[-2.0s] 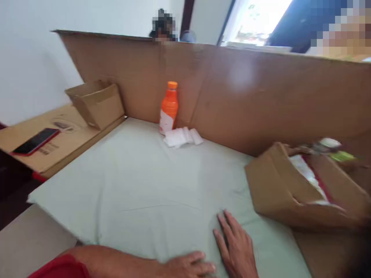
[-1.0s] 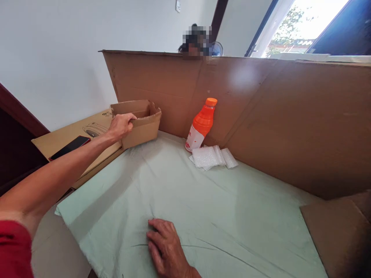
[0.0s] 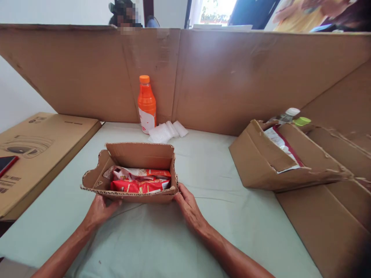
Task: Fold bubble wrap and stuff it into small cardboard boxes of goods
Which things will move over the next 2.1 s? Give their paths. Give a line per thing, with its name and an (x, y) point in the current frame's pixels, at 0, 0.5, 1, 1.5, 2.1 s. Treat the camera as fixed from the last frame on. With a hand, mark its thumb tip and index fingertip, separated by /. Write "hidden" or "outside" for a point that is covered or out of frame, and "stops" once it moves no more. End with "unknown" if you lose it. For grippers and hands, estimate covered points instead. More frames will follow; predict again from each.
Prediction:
small open cardboard box with red snack packets: (133, 175) (124, 163) (119, 167) (124, 161) (126, 162)
flat strip of bubble wrap: (160, 134) (160, 134) (169, 135) (193, 157) (193, 158)
left hand: (124, 199)/(118, 188) (124, 184)/(114, 178) (121, 185)/(114, 183) (125, 181)/(114, 174) (125, 181)/(115, 178)
right hand: (174, 187)/(167, 180) (178, 156)/(173, 153) (178, 130)/(174, 130) (203, 146)/(203, 143) (171, 171)/(166, 165)

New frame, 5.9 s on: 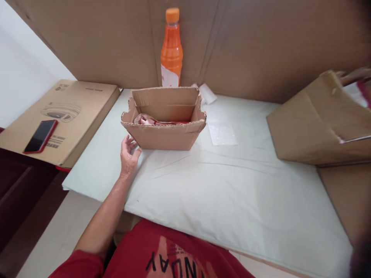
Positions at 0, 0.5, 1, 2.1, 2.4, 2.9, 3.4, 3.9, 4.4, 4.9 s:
flat strip of bubble wrap: (221, 127) (221, 127) (221, 127) (221, 127) (221, 127) (221, 127) (221, 127) (220, 128) (209, 156) (207, 154)
curled strip of bubble wrap: (200, 94) (200, 94) (200, 94) (260, 158) (206, 188) (196, 195) (194, 194) (202, 196) (200, 204) (199, 207)
left hand: (142, 147)/(130, 135) (142, 148)/(131, 135) (144, 148)/(133, 138) (161, 176)/(152, 156) (196, 190)/(183, 166) (186, 205)/(185, 197) (186, 211)/(186, 202) (194, 221)/(192, 211) (193, 220)/(194, 212) (190, 223)/(194, 214)

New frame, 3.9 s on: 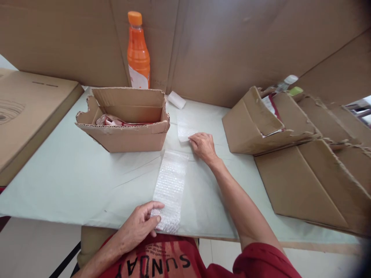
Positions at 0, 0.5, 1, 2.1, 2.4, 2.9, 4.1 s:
flat strip of bubble wrap: (187, 128) (177, 154) (176, 153) (178, 149) (176, 149) (173, 162) (176, 172)
curled strip of bubble wrap: (170, 192) (169, 199) (169, 203) (173, 175) (172, 172) (174, 181) (172, 179)
left hand: (162, 217)/(163, 207) (162, 216)/(164, 208) (160, 220)/(164, 210) (168, 167)/(161, 152) (160, 181)/(172, 169) (160, 181)/(164, 170) (165, 176)/(163, 163)
right hand: (190, 140)/(186, 140) (174, 173)/(170, 174) (173, 169)/(171, 168) (177, 187)/(175, 175) (181, 179)/(176, 176) (187, 195)/(183, 188) (179, 188)/(173, 179)

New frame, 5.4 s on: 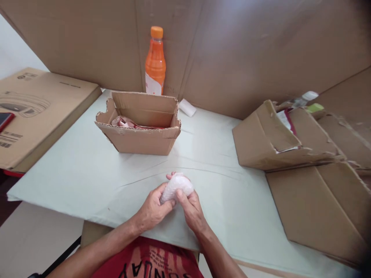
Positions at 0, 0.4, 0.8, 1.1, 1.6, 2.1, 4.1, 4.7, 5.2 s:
small open cardboard box with red snack packets: (142, 125) (142, 125) (142, 125) (142, 125) (142, 125) (142, 125) (262, 206) (327, 219) (323, 218)
flat strip of bubble wrap: (179, 186) (173, 179) (204, 105) (155, 95) (147, 120) (147, 119) (346, 229) stops
curled strip of bubble wrap: (176, 189) (173, 183) (219, 106) (161, 96) (150, 123) (150, 122) (328, 221) stops
left hand: (174, 199)/(176, 190) (170, 192)/(169, 173) (165, 180)/(172, 164) (164, 182)/(172, 171) (164, 184)/(172, 176) (164, 183)/(172, 175) (213, 190)/(204, 176) (251, 215)/(257, 187) (217, 275)/(240, 265)
right hand: (180, 189)/(175, 175) (175, 184)/(172, 178) (202, 103)/(202, 94) (161, 80)/(168, 87) (157, 116)/(157, 119) (156, 115)/(154, 117) (255, 244)/(292, 230) (272, 251)/(313, 256) (265, 248)/(259, 241)

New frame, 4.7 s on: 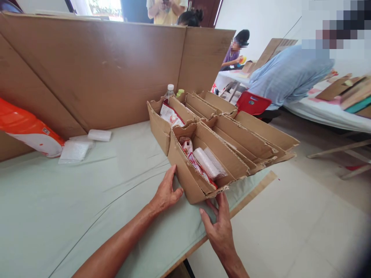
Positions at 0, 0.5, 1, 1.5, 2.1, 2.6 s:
left hand: (181, 191)/(176, 166) (185, 273)/(195, 242) outside/(188, 261) (153, 195)/(156, 184) (166, 200)/(165, 183) (195, 263)/(201, 243)
right hand: (203, 209)/(218, 190) (199, 210)/(195, 208) (193, 209)/(190, 204) (196, 213)/(191, 211) (198, 216)/(193, 215) (208, 158)/(206, 151)

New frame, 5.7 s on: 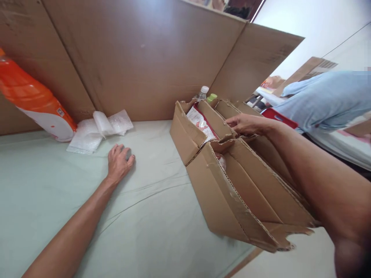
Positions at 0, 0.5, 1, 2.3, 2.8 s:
left hand: (131, 156)/(130, 150) (130, 155)/(129, 149) (130, 156)/(131, 151) (109, 157)/(107, 146) (105, 158)/(106, 149)

